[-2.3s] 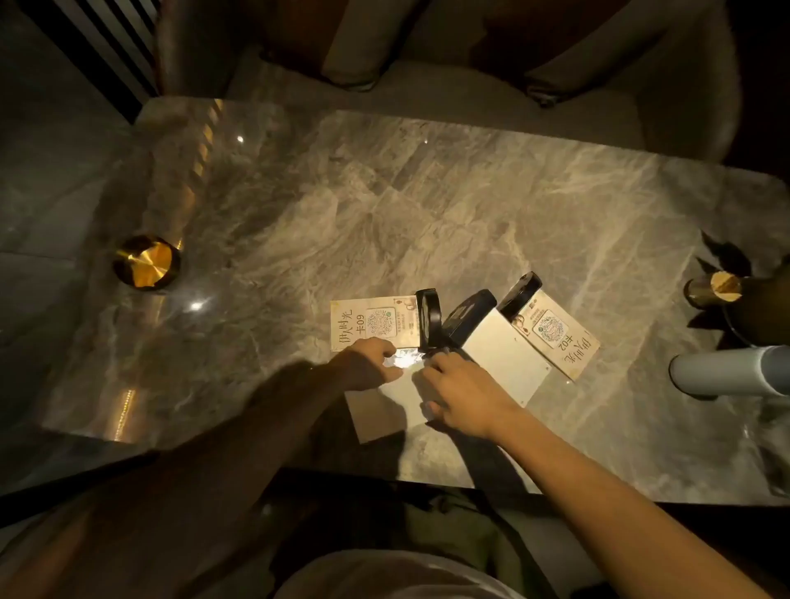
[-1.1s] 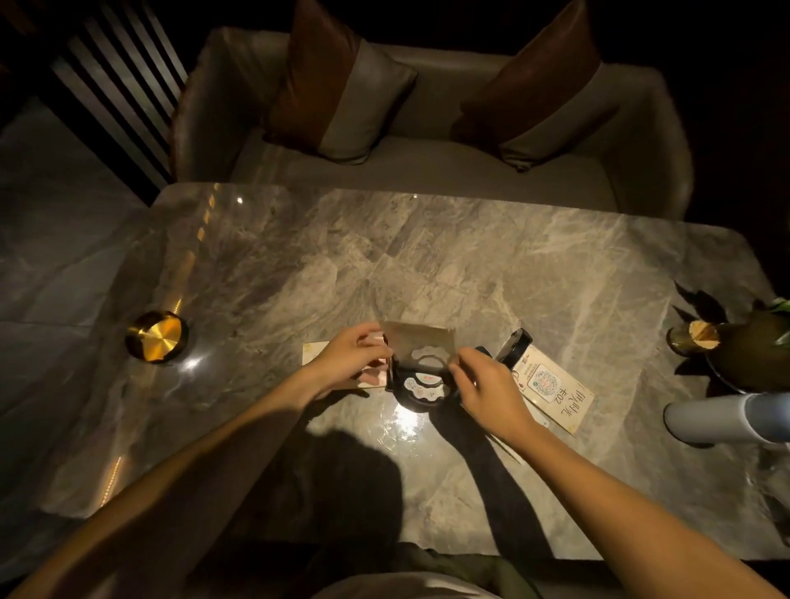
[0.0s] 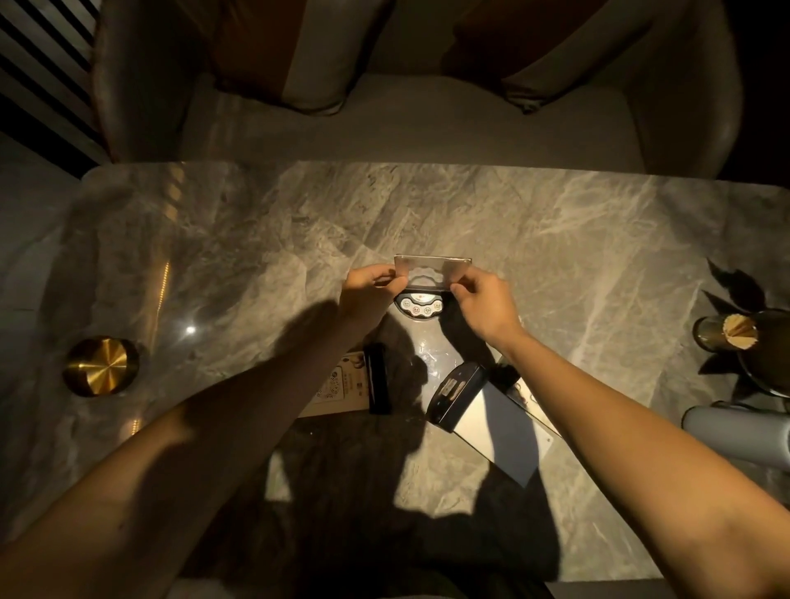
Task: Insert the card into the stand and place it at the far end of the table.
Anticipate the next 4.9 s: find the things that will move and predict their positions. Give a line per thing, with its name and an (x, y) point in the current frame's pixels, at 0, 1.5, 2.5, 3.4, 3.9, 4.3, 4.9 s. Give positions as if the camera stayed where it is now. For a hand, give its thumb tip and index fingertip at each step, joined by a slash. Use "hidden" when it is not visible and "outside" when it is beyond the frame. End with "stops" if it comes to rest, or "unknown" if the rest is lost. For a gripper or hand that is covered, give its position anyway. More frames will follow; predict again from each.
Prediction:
card stand with black base (card 03): (489, 422) (480, 436) (460, 365) (447, 353) stops
card stand with black base (card 02): (525, 395) (525, 395) (525, 395) (525, 395) (552, 394) (549, 390) (555, 375)
left hand: (406, 284)/(408, 278) (455, 449)/(468, 401) (434, 369)/(434, 374) (441, 381)/(423, 395) (562, 399)/(524, 359) (528, 372)/(517, 361) (515, 381)/(508, 384)
right hand: (456, 291)/(445, 281) (497, 448)/(508, 442) (488, 368)/(480, 369) (503, 373)/(503, 351) (580, 422)/(587, 398) (589, 447)/(602, 429) (619, 396)/(614, 388)

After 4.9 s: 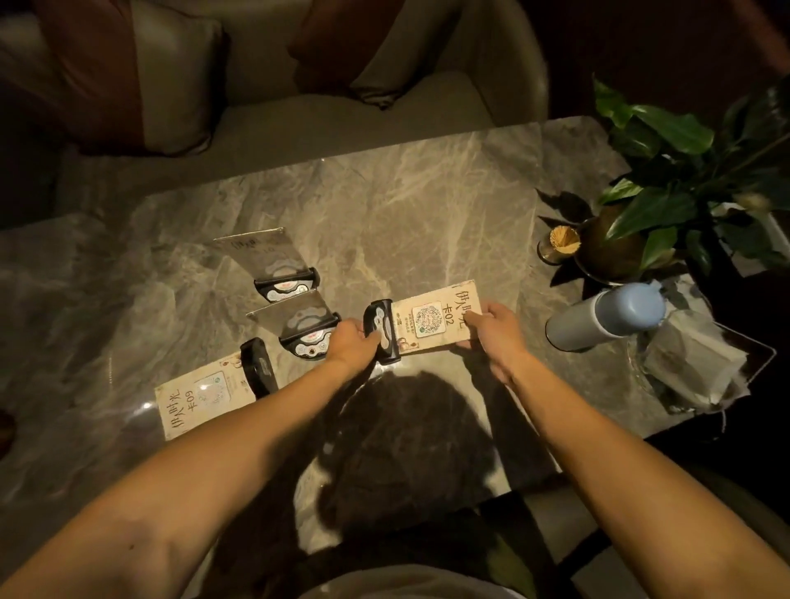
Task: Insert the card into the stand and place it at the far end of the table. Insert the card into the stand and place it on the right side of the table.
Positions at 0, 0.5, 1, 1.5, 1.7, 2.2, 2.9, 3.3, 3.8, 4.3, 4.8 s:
card stand with black base (card 02): (423, 321) (394, 288) (397, 283) stops
card stand with black base (card 09): (216, 390) (216, 390) (216, 390) (216, 390) (216, 390) (201, 400) (231, 414) (210, 393) (176, 362) (190, 373) (189, 373)
left hand: (378, 334)/(372, 338) (385, 274)/(370, 247) (382, 263)/(376, 249) (227, 254)/(236, 254) (150, 308)/(152, 299) (154, 407)/(153, 410) (185, 424)/(182, 423) (154, 394)/(140, 383) (132, 345)/(122, 333) (159, 365)/(149, 355) (213, 309)/(209, 286)
right hand: (466, 319)/(463, 314) (408, 268)/(402, 267) (414, 262)/(419, 244) (290, 234)/(294, 193) (158, 275)/(153, 229) (175, 407)/(161, 351) (214, 402)/(210, 390) (212, 379)/(203, 367) (198, 343)/(200, 342) (213, 368)/(204, 352) (225, 364)/(222, 365)

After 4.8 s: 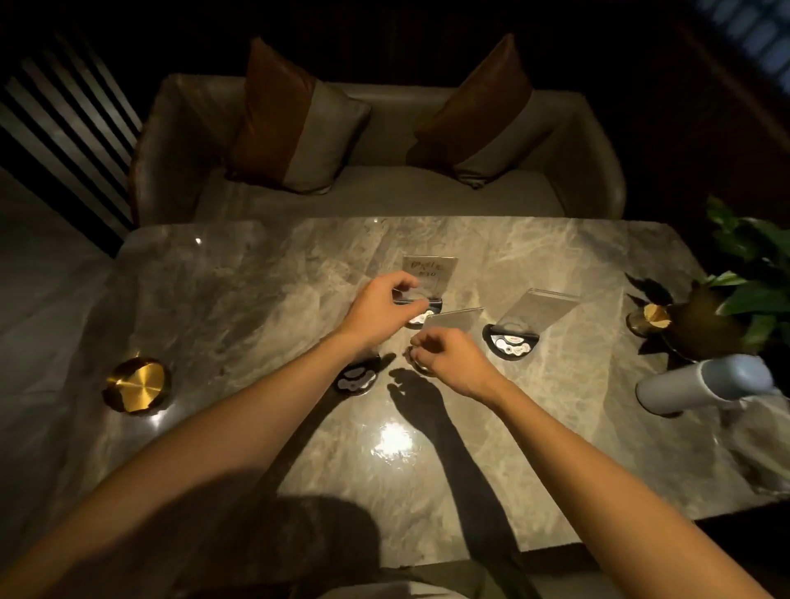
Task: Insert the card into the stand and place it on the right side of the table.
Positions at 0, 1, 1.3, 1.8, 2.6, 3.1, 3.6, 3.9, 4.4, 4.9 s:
card stand with black base (card 03): (447, 329) (454, 339) (459, 344) (484, 334) (493, 342) (489, 347) stops
card stand with black base (card 02): (526, 324) (523, 325) (524, 324) (539, 332) (541, 344) (563, 319) (658, 224) (684, 195) (682, 209) (676, 217)
left hand: (426, 304)/(421, 287) (455, 333)/(458, 323) (466, 330)/(474, 326) (488, 318)/(497, 316) (512, 325)/(514, 314) (578, 294)/(579, 294) (685, 193)/(684, 194) (717, 166)/(716, 164) (697, 186)/(690, 187) (691, 196)/(678, 190)
right hand: (415, 351)/(412, 352) (556, 315)/(544, 303) (559, 311)/(552, 309) (574, 320)/(567, 319) (576, 335)/(565, 331) (609, 290)/(601, 288) (723, 191)/(727, 193) (753, 162)/(752, 164) (731, 181)/(732, 179) (724, 194)/(719, 190)

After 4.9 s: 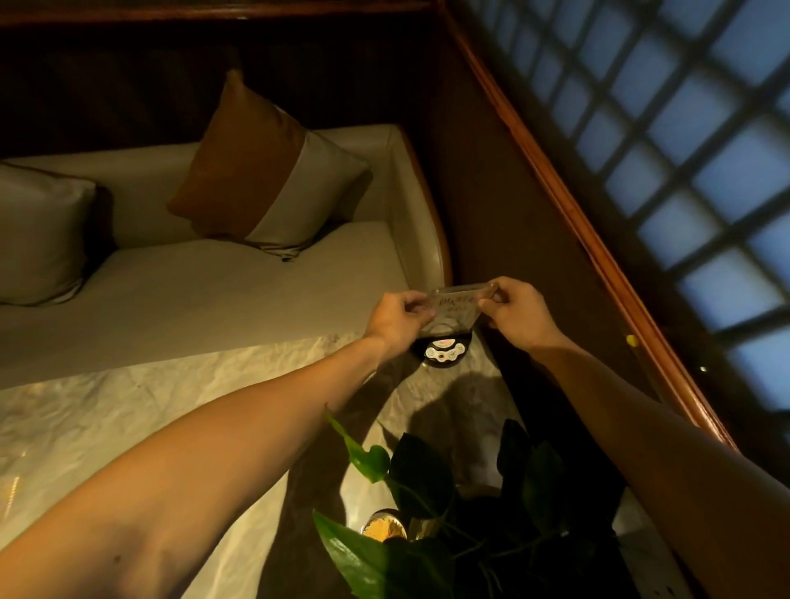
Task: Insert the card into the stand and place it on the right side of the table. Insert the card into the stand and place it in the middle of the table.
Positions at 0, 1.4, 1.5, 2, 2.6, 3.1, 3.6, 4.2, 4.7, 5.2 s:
card stand with black base (card 03): outside outside outside outside (153, 528) (310, 355) (373, 332) (378, 330) (402, 313) (402, 313)
card stand with black base (card 02): (448, 325) (466, 312) stops
left hand: (429, 315)/(422, 299) outside outside outside (15, 555)/(7, 547) (245, 346)/(235, 344) (338, 321)/(329, 318) (329, 334)/(325, 317) (64, 417)/(59, 345) outside
right hand: (484, 302)/(477, 297) outside outside outside (97, 551)/(89, 542) (313, 330)/(317, 338) (395, 307)/(391, 310) (399, 318)/(401, 290) (184, 375)/(216, 300) outside

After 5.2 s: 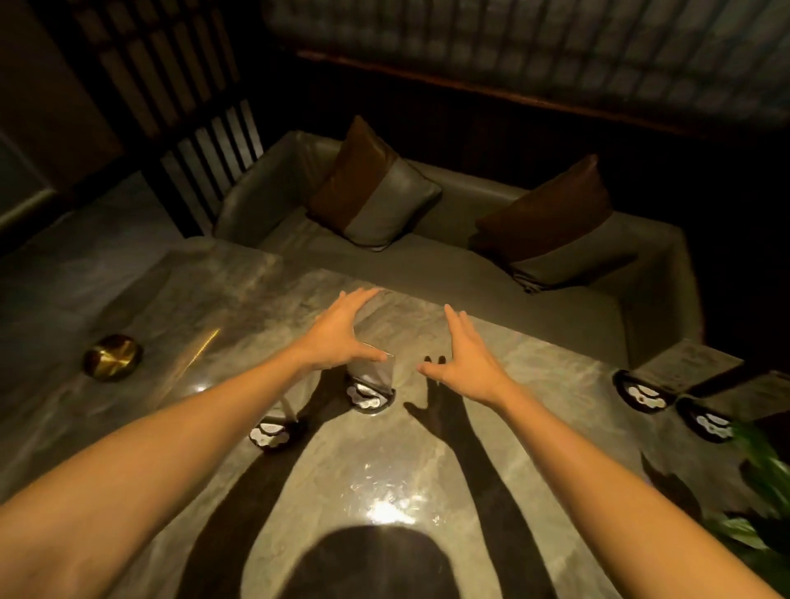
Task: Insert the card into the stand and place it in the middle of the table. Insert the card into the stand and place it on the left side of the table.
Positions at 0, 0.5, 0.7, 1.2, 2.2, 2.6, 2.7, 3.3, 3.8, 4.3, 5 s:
card stand with black base (card 10): (370, 379) (359, 371) (373, 367) (482, 343) (592, 350) stops
card stand with black base (card 09): (272, 427) (272, 427) (272, 427) (272, 427) (272, 427) (272, 427) (272, 427) (272, 427) (239, 415) (289, 394) (476, 331)
left hand: (386, 360)/(373, 292) (346, 362)/(349, 348) (364, 352)/(360, 349) (478, 326)/(478, 325) (585, 330)/(586, 328) (591, 330)/(576, 310) (583, 321)/(560, 299) (333, 314)/(306, 280) (233, 404)/(223, 369) (281, 376)/(279, 373) (473, 316)/(471, 315)
right hand: (413, 367)/(445, 307) (382, 369)/(377, 362) (400, 360)/(393, 356) (519, 332)/(521, 336) (635, 335)/(632, 336) (625, 336)/(630, 314) (613, 325)/(621, 296) (364, 356)/(393, 293) (267, 404)/(275, 368) (322, 372)/(310, 371) (511, 318)/(507, 319)

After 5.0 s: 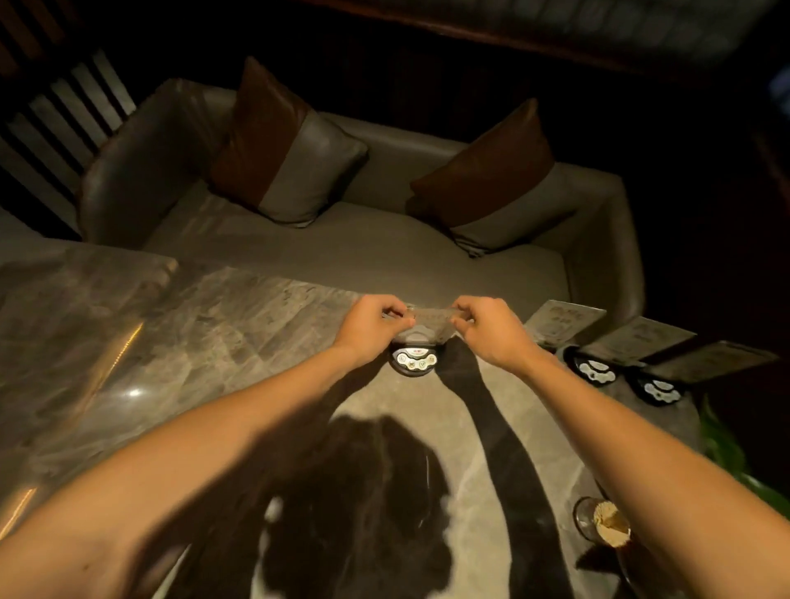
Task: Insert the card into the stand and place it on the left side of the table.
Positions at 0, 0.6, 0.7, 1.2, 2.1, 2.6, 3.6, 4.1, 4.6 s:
card stand with black base (card 02): (691, 371) (691, 371) (691, 371) (691, 371) (665, 370) (672, 365) stops
card stand with black base (card 09): (421, 340) (481, 318) (482, 317) (484, 309) stops
left hand: (415, 322)/(413, 322) (473, 296)/(474, 297) (471, 295)/(473, 297) (560, 277)/(542, 257) (667, 330)/(673, 327) (678, 329)/(681, 324) (691, 328)/(694, 320) (687, 330)/(690, 320) (687, 327)/(687, 320)
right hand: (460, 319)/(456, 319) (515, 302)/(513, 303) (516, 303)/(511, 300) (623, 292)/(620, 276) (751, 361)/(742, 356) (760, 356)/(749, 350) (762, 351)/(745, 347) (758, 352)/(743, 342) (754, 349)/(741, 343)

